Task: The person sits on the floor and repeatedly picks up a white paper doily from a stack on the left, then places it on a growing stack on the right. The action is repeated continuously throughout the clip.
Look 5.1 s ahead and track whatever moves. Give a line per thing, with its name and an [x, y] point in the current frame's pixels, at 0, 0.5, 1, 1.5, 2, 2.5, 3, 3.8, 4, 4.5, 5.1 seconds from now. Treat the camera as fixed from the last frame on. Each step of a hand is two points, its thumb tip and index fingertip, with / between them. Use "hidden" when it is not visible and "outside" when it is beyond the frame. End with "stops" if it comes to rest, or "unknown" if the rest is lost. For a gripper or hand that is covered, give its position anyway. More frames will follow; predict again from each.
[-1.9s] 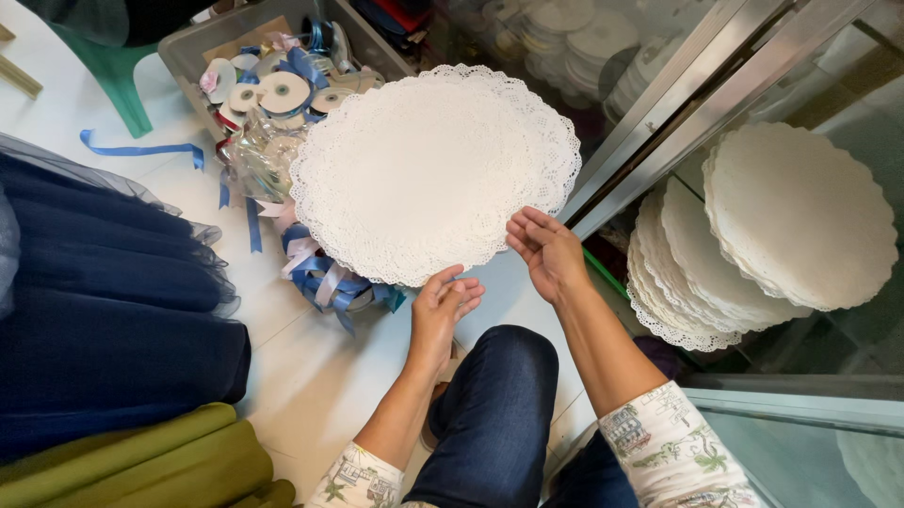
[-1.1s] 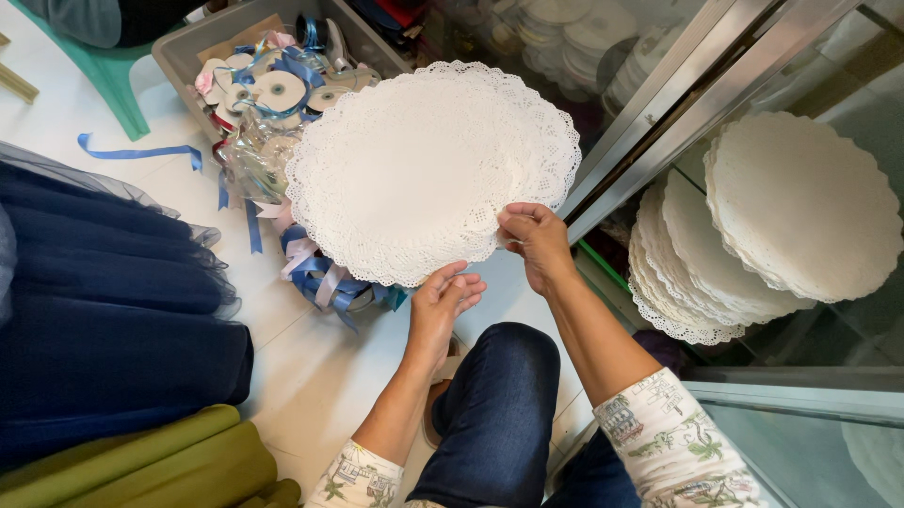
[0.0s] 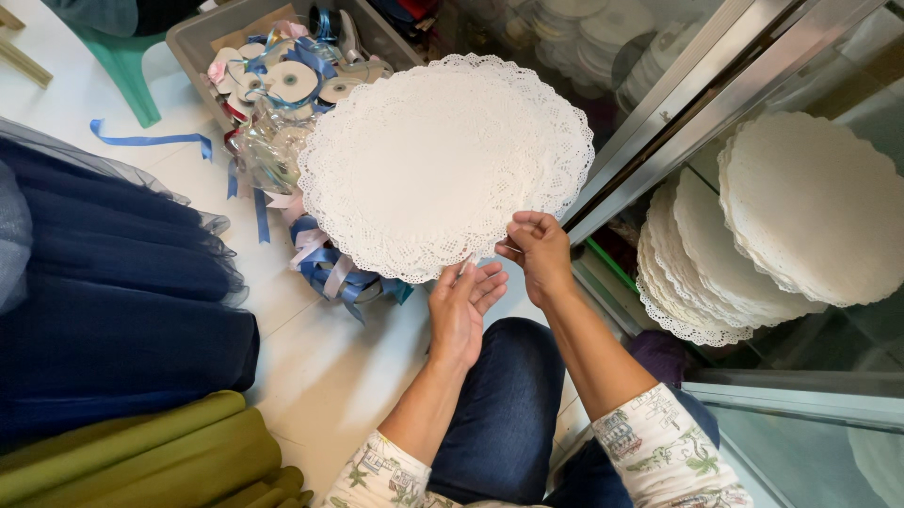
round white paper doily: [439, 181] [443, 182] [454, 190] [476, 208] [509, 225] [641, 260] [780, 273] [797, 247] [809, 228] [808, 207] [816, 204]
left hand: [470, 265]/[477, 258] [457, 244]/[464, 266] [463, 247]/[471, 259] [475, 262]/[461, 250] [498, 286]/[485, 271] [610, 313]/[585, 278] [750, 306]/[741, 281] [755, 265]/[721, 235] [761, 244]/[729, 223] [747, 212]/[709, 184] [751, 204]/[724, 174]
right hand: [510, 225]/[517, 218] [530, 206]/[510, 222] [522, 218]/[522, 209] [546, 237]/[549, 221] [583, 253]/[591, 225] [708, 293]/[727, 261] [869, 284]/[870, 254] [846, 324]/[867, 310] [862, 310]/[883, 300] [820, 301]/[834, 295] [826, 287]/[843, 282]

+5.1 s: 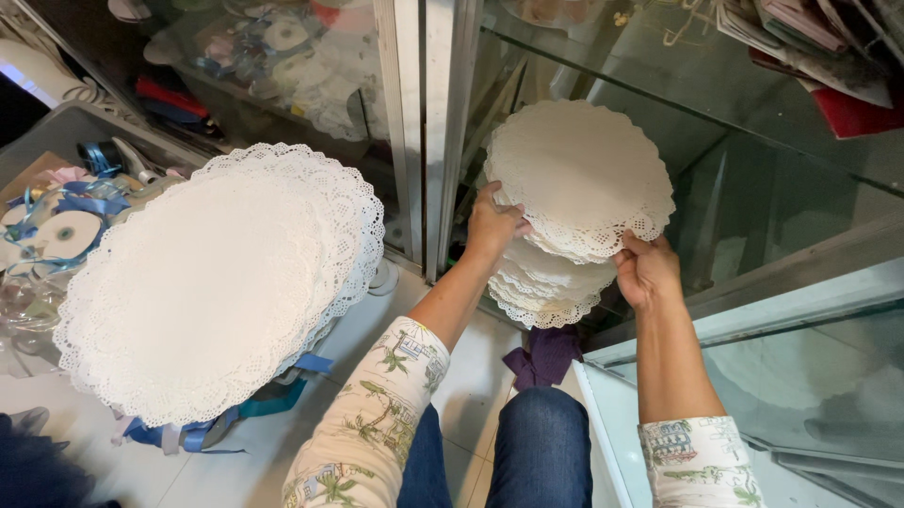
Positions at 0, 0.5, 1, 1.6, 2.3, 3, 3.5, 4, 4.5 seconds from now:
round white paper doily: hidden hidden hidden [192, 313] [192, 313] [188, 319] [180, 322] [163, 344] [176, 344]
left hand: [518, 205]/[493, 184] [495, 232]/[482, 209] [369, 333]/[367, 309] [290, 382]/[283, 352] [282, 392]/[276, 365] [279, 393]/[279, 369] [279, 391]/[287, 371] [263, 394]/[291, 371] [241, 385]/[242, 370]
right hand: [632, 238]/[643, 228] [595, 271]/[588, 273] [581, 246]/[575, 249] [374, 286]/[363, 281] [330, 293]/[323, 279] [318, 295]/[319, 286] [302, 301]/[309, 299] [292, 310]/[300, 312] [297, 323]/[303, 322]

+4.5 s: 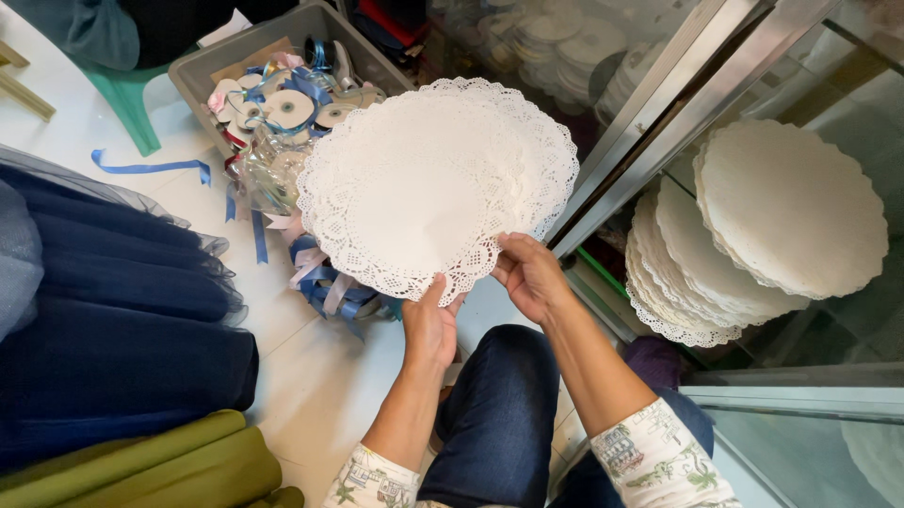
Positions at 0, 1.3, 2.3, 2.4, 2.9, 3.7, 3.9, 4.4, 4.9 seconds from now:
round white paper doily: [414, 213] [647, 245] [817, 224] [818, 215] [792, 201] [799, 208] stops
left hand: [441, 268]/[434, 259] [614, 317]/[608, 305] [749, 258]/[736, 254] [750, 244]/[736, 239] [741, 226]/[727, 215] [720, 238]/[692, 211] [698, 246]/[674, 221] [507, 258]/[493, 233] [484, 271]/[475, 251]
right hand: [498, 236]/[502, 238] [678, 309]/[680, 287] [805, 301]/[819, 298] [804, 291]/[818, 289] [781, 277]/[793, 282] [815, 289]/[810, 288] [775, 283]/[768, 275] [588, 225]/[584, 204] [531, 232]/[523, 216]

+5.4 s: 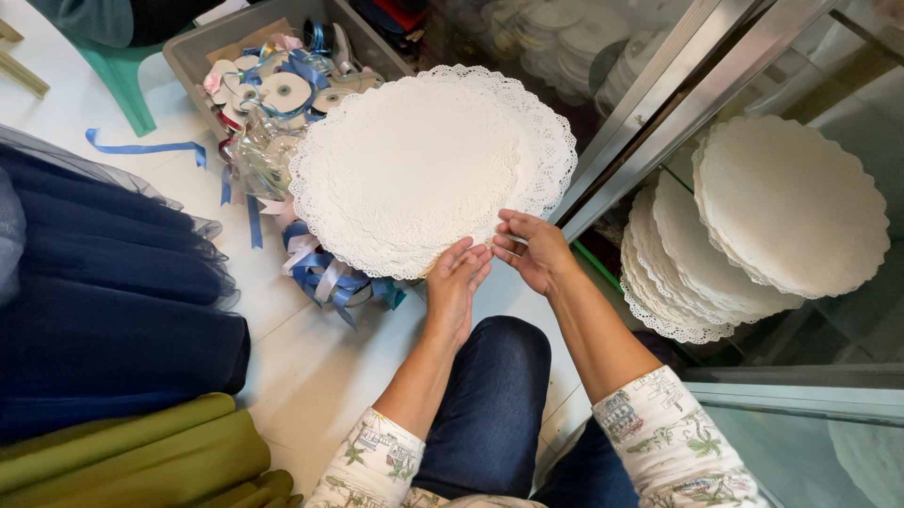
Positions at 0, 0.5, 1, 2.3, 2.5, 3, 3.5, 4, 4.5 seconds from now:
round white paper doily: [420, 175] [419, 172] [422, 172] [451, 189] [475, 194] [553, 201] [685, 242] [790, 242] [809, 199]
left hand: [476, 259]/[469, 240] [476, 258]/[469, 239] [474, 259]/[470, 239] [463, 245]/[458, 233] [483, 255]/[470, 239] [541, 268]/[530, 255] [637, 314]/[629, 302] [732, 291]/[718, 280] [736, 219]/[722, 214]
right hand: [512, 222]/[502, 213] [509, 217]/[499, 212] [508, 196]/[499, 199] [532, 228]/[530, 233] [549, 216]/[546, 213] [611, 260]/[616, 243] [709, 330]/[718, 314] [785, 332]/[804, 316] [807, 281]/[825, 275]

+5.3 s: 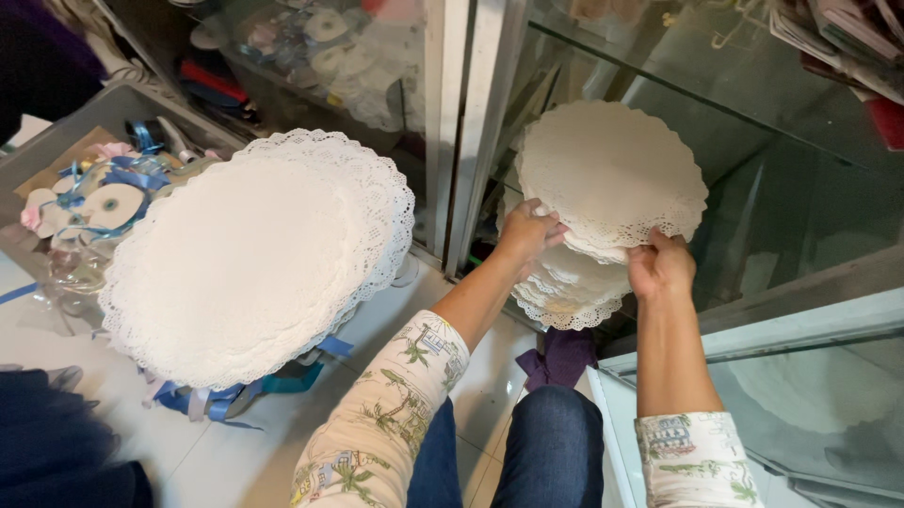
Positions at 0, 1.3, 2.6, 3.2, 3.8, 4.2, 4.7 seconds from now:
left hand: [553, 212]/[533, 202] [299, 348]/[296, 323] [310, 347]/[306, 325] [306, 344]/[306, 324] [286, 333]/[274, 311] [289, 323]/[293, 314] [269, 321]/[278, 314]
right hand: [657, 234]/[670, 231] [353, 300]/[353, 280] [345, 298]/[347, 282] [334, 282]/[342, 284] [314, 285]/[321, 287] [313, 286]/[319, 289] [327, 266]/[325, 276]

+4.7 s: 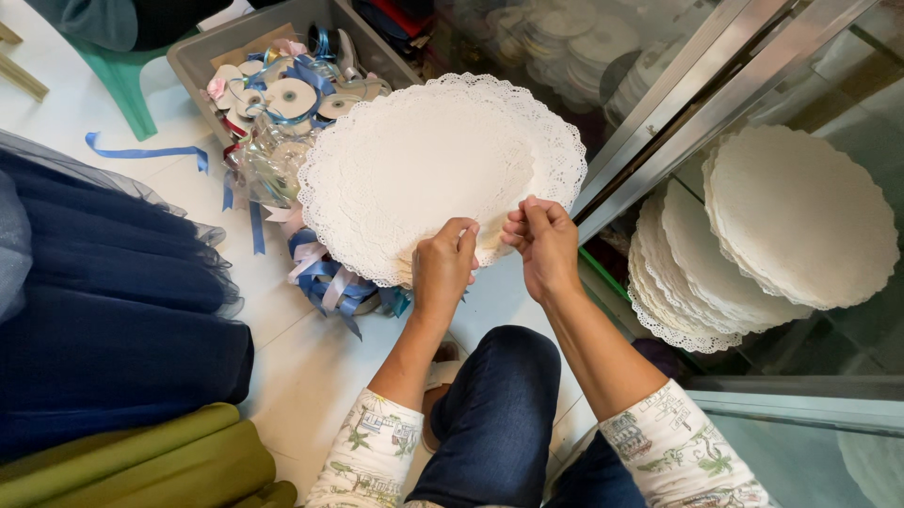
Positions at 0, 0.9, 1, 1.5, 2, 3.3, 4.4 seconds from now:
round white paper doily: [435, 174] [450, 189] [453, 196] [481, 223] [559, 235] [823, 211] [810, 220]
left hand: [472, 229]/[475, 227] [441, 246]/[461, 253] [441, 239]/[448, 240] [480, 281]/[463, 267] [540, 302]/[526, 291] [756, 237]/[726, 214] [654, 250]/[634, 221]
right hand: [530, 198]/[521, 207] [512, 220]/[513, 210] [512, 230]/[513, 219] [540, 239]/[545, 229] [604, 284]/[615, 263] [820, 278]/[846, 272] [848, 278]/[880, 263]

